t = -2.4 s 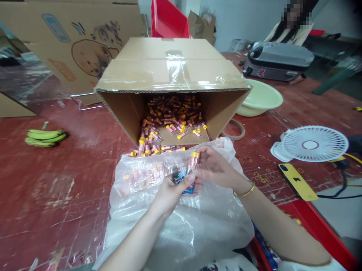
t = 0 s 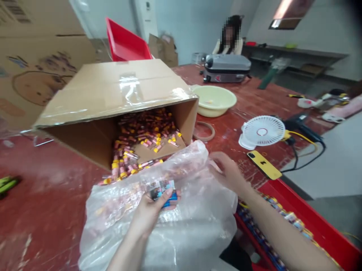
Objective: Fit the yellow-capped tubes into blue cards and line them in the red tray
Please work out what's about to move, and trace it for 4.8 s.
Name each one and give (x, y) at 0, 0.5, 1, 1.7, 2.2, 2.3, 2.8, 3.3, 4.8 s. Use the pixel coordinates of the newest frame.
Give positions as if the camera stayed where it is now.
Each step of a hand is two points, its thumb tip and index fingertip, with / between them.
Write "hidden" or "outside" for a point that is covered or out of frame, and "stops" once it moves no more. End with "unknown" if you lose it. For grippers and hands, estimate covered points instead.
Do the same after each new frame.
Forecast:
stack of blue cards: (165, 196) (152, 196) (156, 197) (163, 198) (171, 193) (172, 191) (173, 195) (158, 199) (162, 195)
yellow-capped pink tube: hidden (165, 149) (167, 174) (182, 180) (343, 258) (327, 247) hidden hidden hidden
blue blister card: hidden (162, 192) (166, 195) (180, 189) (335, 260) (322, 249) hidden hidden hidden
left hand: (174, 187)/(175, 190) (166, 195)/(164, 192) (170, 191)/(171, 188) (167, 183)/(173, 178) (186, 188)/(178, 183) (188, 189)/(179, 184) (188, 193)/(181, 184) (168, 190)/(170, 191) (176, 182)/(181, 183)
right hand: (210, 164)/(209, 159) (167, 151)/(166, 139) (168, 183)/(172, 171) (178, 203)/(181, 175) (325, 260)/(345, 254) (314, 255)/(331, 249) (299, 233)/(325, 220) (168, 141)/(168, 138) (170, 216)/(173, 183)

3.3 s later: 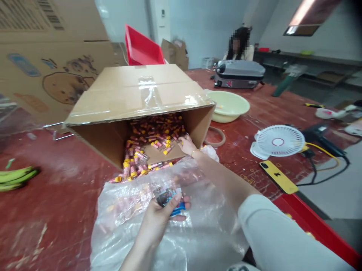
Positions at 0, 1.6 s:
left hand: (182, 193)/(183, 194) (193, 186)/(195, 188)
right hand: (179, 143)/(179, 140) (184, 220)/(188, 186)

